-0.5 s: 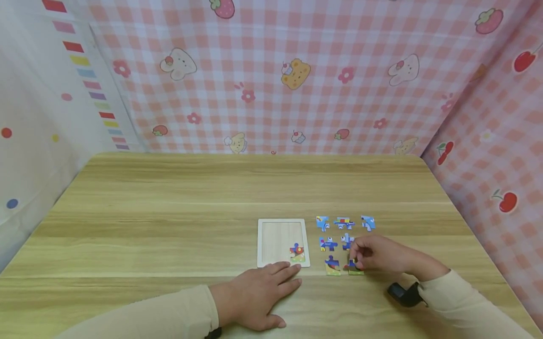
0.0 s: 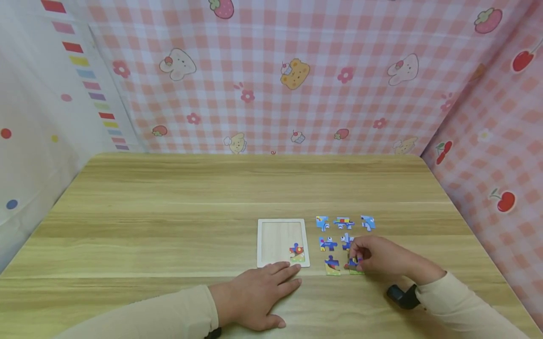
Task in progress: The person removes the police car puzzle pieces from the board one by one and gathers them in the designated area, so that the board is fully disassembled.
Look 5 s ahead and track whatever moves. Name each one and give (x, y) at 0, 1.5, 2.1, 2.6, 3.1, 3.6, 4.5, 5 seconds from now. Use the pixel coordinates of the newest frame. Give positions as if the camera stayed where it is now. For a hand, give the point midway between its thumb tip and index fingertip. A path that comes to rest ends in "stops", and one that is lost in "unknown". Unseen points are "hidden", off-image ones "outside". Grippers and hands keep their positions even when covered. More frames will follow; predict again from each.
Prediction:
blue, red and green puzzle corner piece: (297, 252) (297, 252) (297, 252) (297, 252) (297, 252) (296, 253) (298, 252) (318, 243)
right hand: (349, 261) (339, 246) (308, 239) (297, 241) (294, 244) (295, 246) (298, 243) (315, 235)

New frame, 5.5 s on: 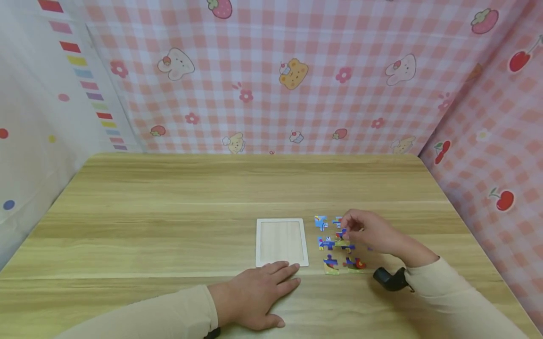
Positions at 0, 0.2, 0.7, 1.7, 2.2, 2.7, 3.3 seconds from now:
blue, red and green puzzle corner piece: (342, 238) (348, 240) (365, 246) (379, 263) stops
right hand: (339, 231) (346, 232) (360, 238) (373, 254) stops

